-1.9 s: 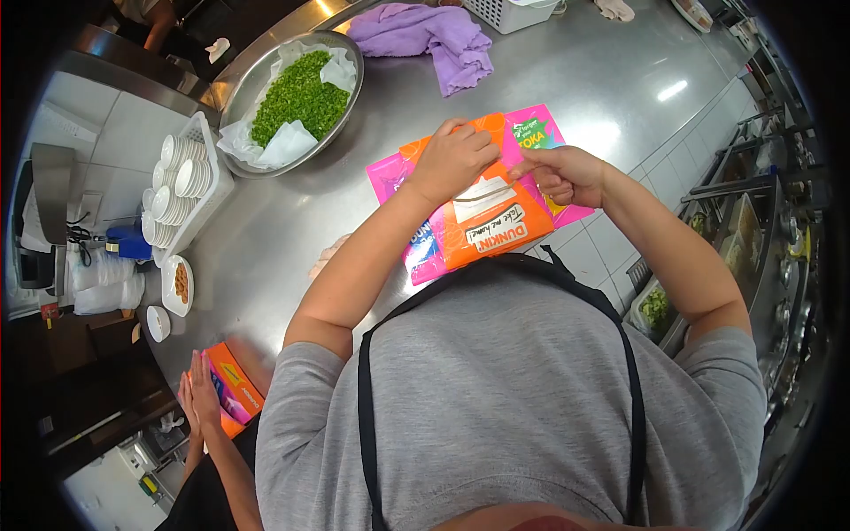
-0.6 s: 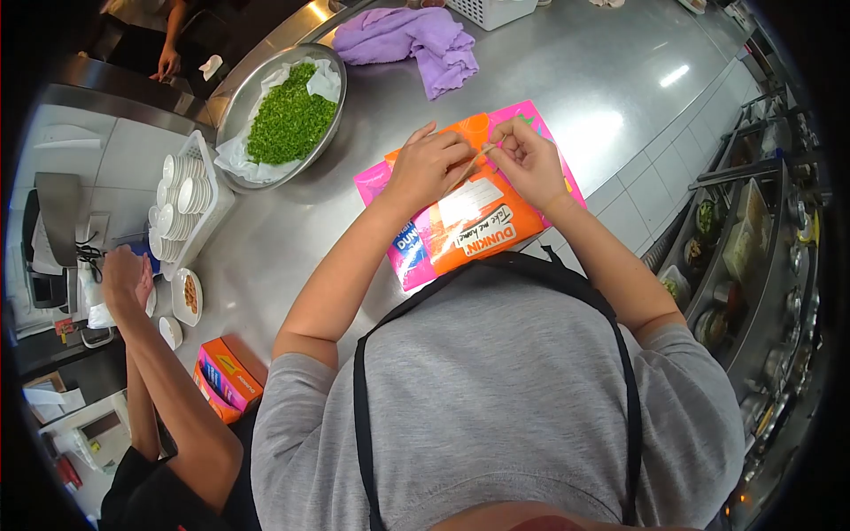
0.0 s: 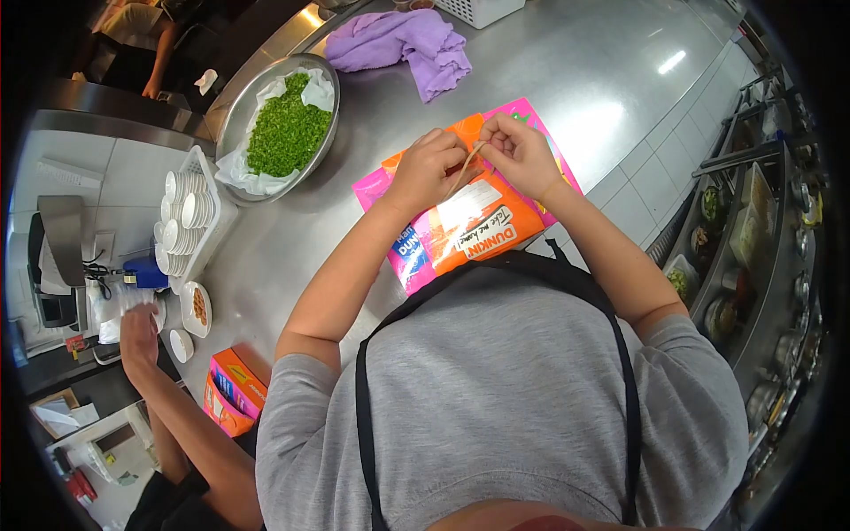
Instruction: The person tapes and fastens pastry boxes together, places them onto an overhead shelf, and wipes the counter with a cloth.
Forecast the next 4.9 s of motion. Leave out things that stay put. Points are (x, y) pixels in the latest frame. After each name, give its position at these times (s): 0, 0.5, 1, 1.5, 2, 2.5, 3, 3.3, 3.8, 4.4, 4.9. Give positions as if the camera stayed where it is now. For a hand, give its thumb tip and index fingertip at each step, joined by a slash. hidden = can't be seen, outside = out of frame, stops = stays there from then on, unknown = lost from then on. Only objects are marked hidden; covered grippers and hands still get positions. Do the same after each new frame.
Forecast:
pink and orange Dunkin' box: (465, 196) (469, 202) (473, 197) (475, 202) (482, 205) (479, 211) (492, 172) (478, 151) (484, 160) stops
small peach cloth: (351, 287) (351, 287) (351, 287) (351, 287) (351, 287) (351, 287) (351, 287) (341, 283) (311, 330) stops
left hand: (481, 172)/(463, 165) (478, 198)/(489, 178) (497, 215)/(501, 198) (516, 238)/(518, 208) (520, 228)/(514, 198) (403, 209)/(386, 186) (326, 281)/(317, 274) (320, 291)/(314, 284) (453, 248)/(429, 229) (427, 210)/(429, 196) (410, 226)/(399, 211)
right hand: (481, 148)/(489, 145) (481, 151)/(488, 148) (486, 152)/(496, 147) (480, 144)/(485, 139) (482, 155)/(490, 149) (470, 201)/(478, 184) (487, 102)/(507, 99) (486, 78)/(505, 80) (580, 73)/(584, 65) (566, 114)/(568, 104) (567, 111)/(566, 93)

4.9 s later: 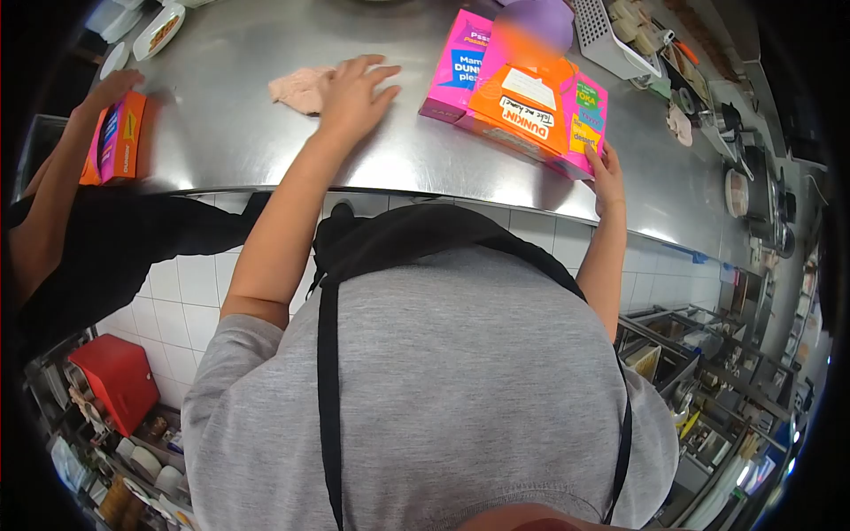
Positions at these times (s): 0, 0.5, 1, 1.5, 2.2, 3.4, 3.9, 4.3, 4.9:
pink and orange Dunkin' box: (518, 93) (518, 80) (528, 87) (562, 70) hidden (470, 104) (499, 105) (492, 110) (488, 6)
left hand: (395, 91)/(400, 73) (285, 77)/(267, 57) (433, 51)/(441, 54) (320, 97)/(326, 86) (280, 93)/(288, 84) (287, 93)/(295, 85) (462, 135)/(483, 96) (407, 108)/(397, 81) outside
right hand: (588, 146)/(595, 140) (598, 137)/(598, 132) (584, 131)/(605, 120) (552, 34)/(562, 35) unknown

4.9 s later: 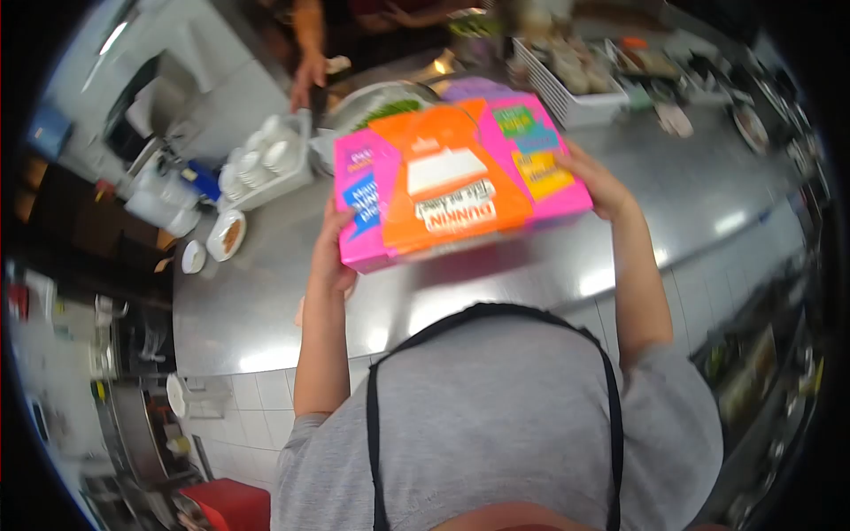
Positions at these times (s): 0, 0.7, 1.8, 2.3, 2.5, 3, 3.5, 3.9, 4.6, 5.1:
pink and orange Dunkin' box: (454, 179) (445, 231) (464, 230) (457, 230) (457, 230) (476, 202) (505, 184) (504, 212) (506, 207) (481, 207)
small peach cloth: (314, 296) (314, 296) (314, 296) (314, 296) (314, 296) (314, 296) (314, 296) (314, 296) (314, 296) (282, 302)
left hand: (352, 211)/(356, 192) (377, 267)/(368, 238) (381, 203)/(383, 200) (339, 203)/(351, 198) (311, 217)/(320, 209) (287, 258)/(294, 250) (376, 254)/(373, 241) (440, 261)/(433, 251) (416, 258)/(416, 255) (308, 290)/(309, 283)
right hand: (559, 155)/(543, 139) (294, 7)/outside (494, 196)/(494, 179) (474, 196)/(472, 170) (451, 230)/(448, 213) (476, 140)/(494, 140) (517, 117)/(529, 126) (511, 160)/(512, 158) (563, 188)/(572, 169) (305, 154)/(303, 131)

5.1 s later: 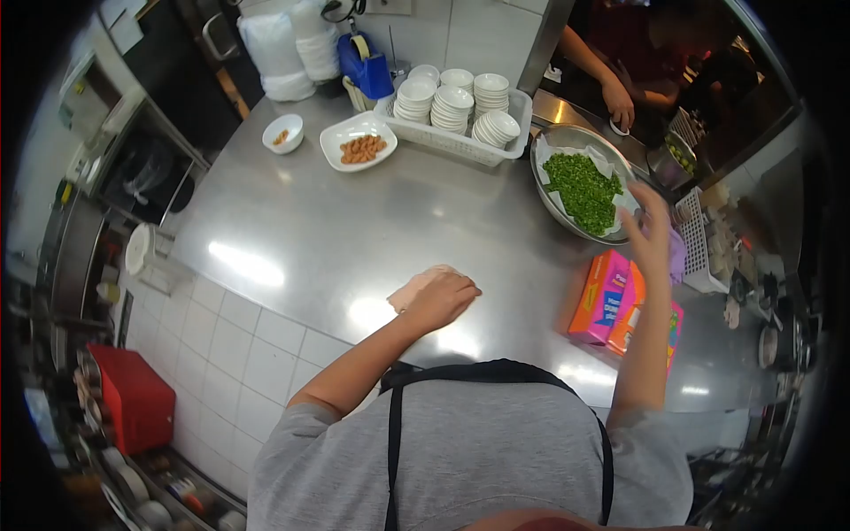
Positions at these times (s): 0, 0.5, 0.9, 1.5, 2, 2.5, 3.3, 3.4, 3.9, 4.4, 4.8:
small peach cloth: (418, 288) (392, 243) stops
strip of clear tape: hidden hidden hidden (395, 76) (525, 270) (572, 344) (581, 338) (586, 343) (597, 346) hidden hidden
left hand: (475, 303)/(478, 295) (371, 74)/(376, 74) (362, 59)/(375, 62) (373, 74)/(369, 75) (529, 239)/(532, 223) (563, 322)/(563, 315) (586, 309)/(587, 300) (604, 307)/(610, 301) (591, 343)/(599, 339) stops
right hand: (623, 210)/(633, 189) (360, 46)/(381, 57) (363, 50)/(370, 57) (390, 96)/(395, 95) (532, 296)/(537, 306) (580, 371)/(583, 378) (576, 375)/(579, 382) (577, 375)/(580, 381) (599, 357)/(603, 360) (614, 369)/(615, 385) (605, 355)/(608, 371)

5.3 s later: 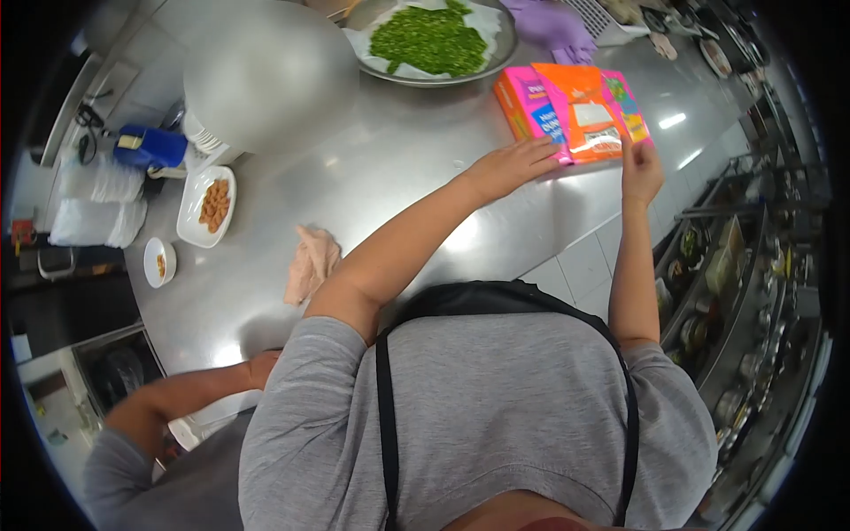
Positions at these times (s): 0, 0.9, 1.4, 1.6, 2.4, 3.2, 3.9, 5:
strip of clear tape: hidden (138, 144) (166, 142) (187, 154) (643, 196) (648, 177) (654, 160) (642, 145)
left hand: (531, 172)/(551, 157) (139, 157)/(152, 145) (139, 134)/(149, 137) (168, 145)/(165, 152) (607, 173)/(604, 167) (625, 177)/(626, 177) (639, 161)/(639, 158) (646, 146)/(651, 127)
right hand: (619, 136)/(628, 151) (135, 149)/(144, 138) (182, 135)/(198, 137) (200, 158)/(207, 157) (659, 200)/(667, 198) (667, 171)/(673, 169) (667, 152)/(670, 150) (633, 80)/(630, 75)

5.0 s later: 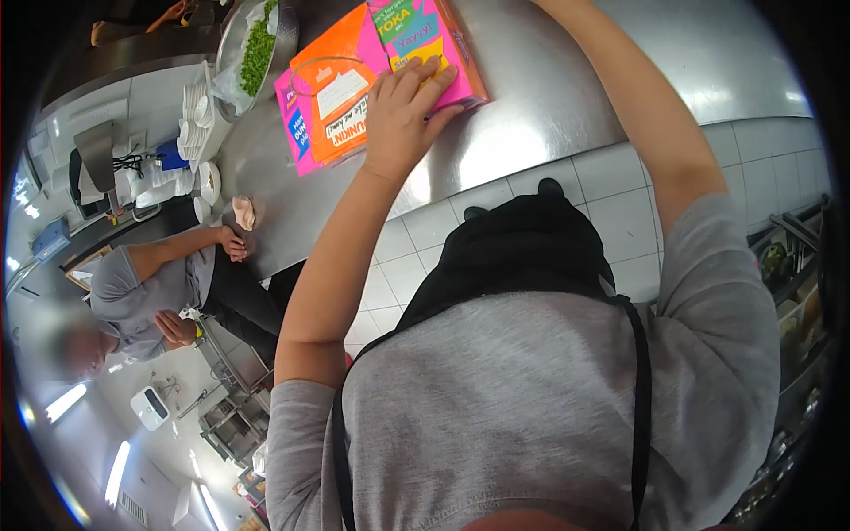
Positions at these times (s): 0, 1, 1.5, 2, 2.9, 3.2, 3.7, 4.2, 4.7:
pink and orange Dunkin' box: (372, 80) (381, 74) (539, 55) (425, 94) outside (264, 10) (376, 143) (397, 131) (410, 127)
left hand: (456, 107)/(452, 70) (274, 148)/(303, 128) (334, 205)/(337, 180) (340, 197)/(346, 183) (336, 176)/(342, 171) (328, 181)/(329, 167) (270, 170)/(266, 158) (348, 182)/(332, 137) (299, 175)/(326, 158)
right hand: outside (425, 51)/(433, 18) outside (339, 49)/(360, 23) unknown

